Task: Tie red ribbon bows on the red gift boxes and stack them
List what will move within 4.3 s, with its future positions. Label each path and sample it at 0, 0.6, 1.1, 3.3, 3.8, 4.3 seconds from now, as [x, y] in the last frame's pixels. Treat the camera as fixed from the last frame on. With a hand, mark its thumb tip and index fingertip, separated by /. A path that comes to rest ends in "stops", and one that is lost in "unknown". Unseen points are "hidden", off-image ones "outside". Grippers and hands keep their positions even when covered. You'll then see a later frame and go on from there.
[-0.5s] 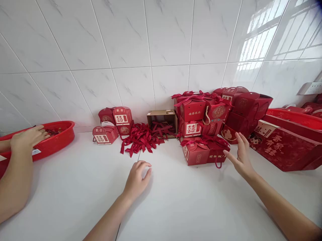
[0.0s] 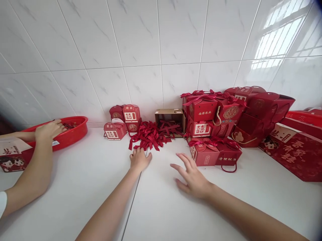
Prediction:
small red gift box with cord handle: [115, 131] [115, 131] [115, 131] [115, 129] [142, 124] [177, 161]
red satin ribbon: hidden hidden [165, 151] hidden hidden [216, 183]
left hand: [149, 152]/[145, 149] [163, 156]/[165, 157] [164, 156]/[165, 157] [121, 134]/[104, 130] [144, 137]/[133, 124] unknown
right hand: [180, 179]/[172, 167] [163, 146]/[163, 155] [167, 147]/[166, 147] unknown

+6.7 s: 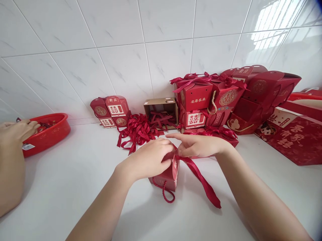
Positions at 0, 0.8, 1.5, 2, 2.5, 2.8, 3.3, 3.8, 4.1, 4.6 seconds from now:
small red gift box with cord handle: [166, 172] [160, 172] [164, 169] [162, 172] [163, 175] [163, 174] [163, 172] [167, 210] outside outside
red satin ribbon: [198, 174] [181, 162] [168, 157] [170, 159] [169, 161] [167, 161] [162, 154] [174, 170] [170, 178] [170, 174]
left hand: [169, 159]/[169, 164] [162, 143]/[159, 144] [157, 154]/[153, 156] [157, 151]/[157, 149] [155, 158]/[159, 149] [154, 150]/[156, 155] [125, 142]/[124, 141] [158, 172]/[152, 178] [145, 182]/[136, 193] [150, 181]/[144, 177]
right hand: [182, 157]/[164, 137] [170, 138]/[173, 146] [162, 138]/[165, 149] [162, 149]/[171, 152] [160, 151]/[170, 154] [159, 152]/[169, 155] [177, 144]/[186, 151] [179, 169]/[175, 164] [188, 166]/[204, 173] [187, 171]/[195, 175]

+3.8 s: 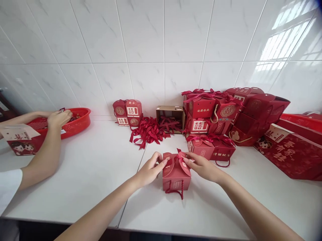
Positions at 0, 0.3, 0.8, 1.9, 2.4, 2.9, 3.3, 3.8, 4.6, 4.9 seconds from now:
small red gift box with cord handle: [176, 173] [172, 179] stops
red satin ribbon: [180, 158] [176, 163] [175, 164] [170, 158] [174, 162] [172, 162] [172, 162] [172, 127] [166, 142] [165, 143]
left hand: [167, 159]/[162, 164] [157, 165]/[148, 173] [159, 167]/[153, 165] [139, 150]/[135, 159] [145, 123]/[145, 123] [151, 116]/[153, 116] [152, 112]/[156, 111] [176, 125]/[159, 100] [168, 132]/[165, 125] [167, 134]/[167, 128]
right hand: [184, 158]/[180, 157] [191, 157]/[203, 166] [190, 164]/[195, 169] [210, 152]/[211, 153] [212, 123]/[206, 127] [201, 112]/[198, 120] [202, 110]/[197, 117] [175, 127]/[171, 129] [177, 143]/[172, 146] [177, 142]/[171, 145]

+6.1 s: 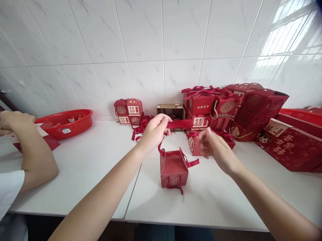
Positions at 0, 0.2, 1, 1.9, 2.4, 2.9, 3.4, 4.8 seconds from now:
red satin ribbon: [169, 127] [157, 137] [158, 148] [160, 151] [162, 149] [161, 142] [169, 124] [173, 158]
left hand: [169, 119]/[172, 124] [151, 121]/[156, 121] [144, 128]/[141, 126] [140, 133]/[135, 130] [146, 124]/[142, 117] [158, 117]/[153, 108] [170, 116]/[162, 107] [127, 160]/[133, 154]
right hand: [201, 134]/[195, 145] [193, 165]/[191, 180] [195, 153]/[198, 147] [203, 140]/[205, 139] [204, 118]/[204, 122] [188, 108]/[188, 115] [173, 118]/[173, 122] [223, 157]/[224, 162]

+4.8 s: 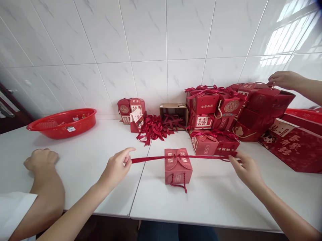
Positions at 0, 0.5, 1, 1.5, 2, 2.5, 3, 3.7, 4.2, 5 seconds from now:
small red gift box with cord handle: [178, 167] [178, 167] [178, 167] [182, 170] [183, 179] [178, 175] [179, 176] [178, 177] [178, 178] [176, 179]
red satin ribbon: [177, 157] [178, 158] [178, 158] [180, 154] [183, 162] [179, 163] [179, 165] [179, 164] [171, 161] [170, 163]
left hand: [131, 158]/[137, 152] [163, 156]/[162, 155] [166, 155]/[161, 164] [170, 153]/[175, 156] [175, 167]/[185, 169] [164, 160]/[166, 162] [165, 157]/[161, 162] [159, 158]/[159, 163] [169, 164]/[170, 166] [163, 164]/[164, 166]
right hand: [228, 156]/[228, 161] [198, 155]/[196, 154] [190, 156]/[194, 156] [191, 150]/[196, 158] [184, 169]/[188, 169] [197, 169]/[199, 170] [200, 174]/[195, 175] [199, 159]/[194, 153] [179, 165]/[176, 166] [178, 167]/[177, 169]

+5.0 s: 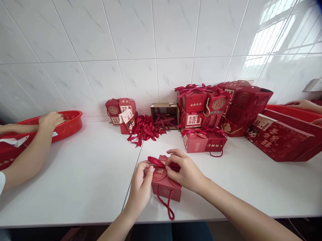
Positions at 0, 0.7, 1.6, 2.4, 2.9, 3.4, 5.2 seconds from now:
small red gift box with cord handle: [167, 179] [182, 141] [194, 128] stops
red satin ribbon: [160, 164] [179, 126] [193, 115] stops
large red gift box with gold emblem: [254, 99] [254, 99] [254, 99] [249, 95] [241, 101] [218, 115] [153, 150]
large red gift box with gold emblem: [243, 117] [243, 117] [243, 117] [239, 115] [230, 130] [210, 166] [179, 158]
left hand: [153, 165]/[154, 167] [185, 151]/[176, 128] [176, 154]/[169, 136] [172, 152]/[167, 138] [170, 152]/[164, 137] [158, 143]/[156, 136] [143, 134]/[147, 136]
right hand: [169, 168]/[167, 170] [214, 145]/[210, 139] [232, 133]/[238, 130] [236, 110]/[264, 102] unknown

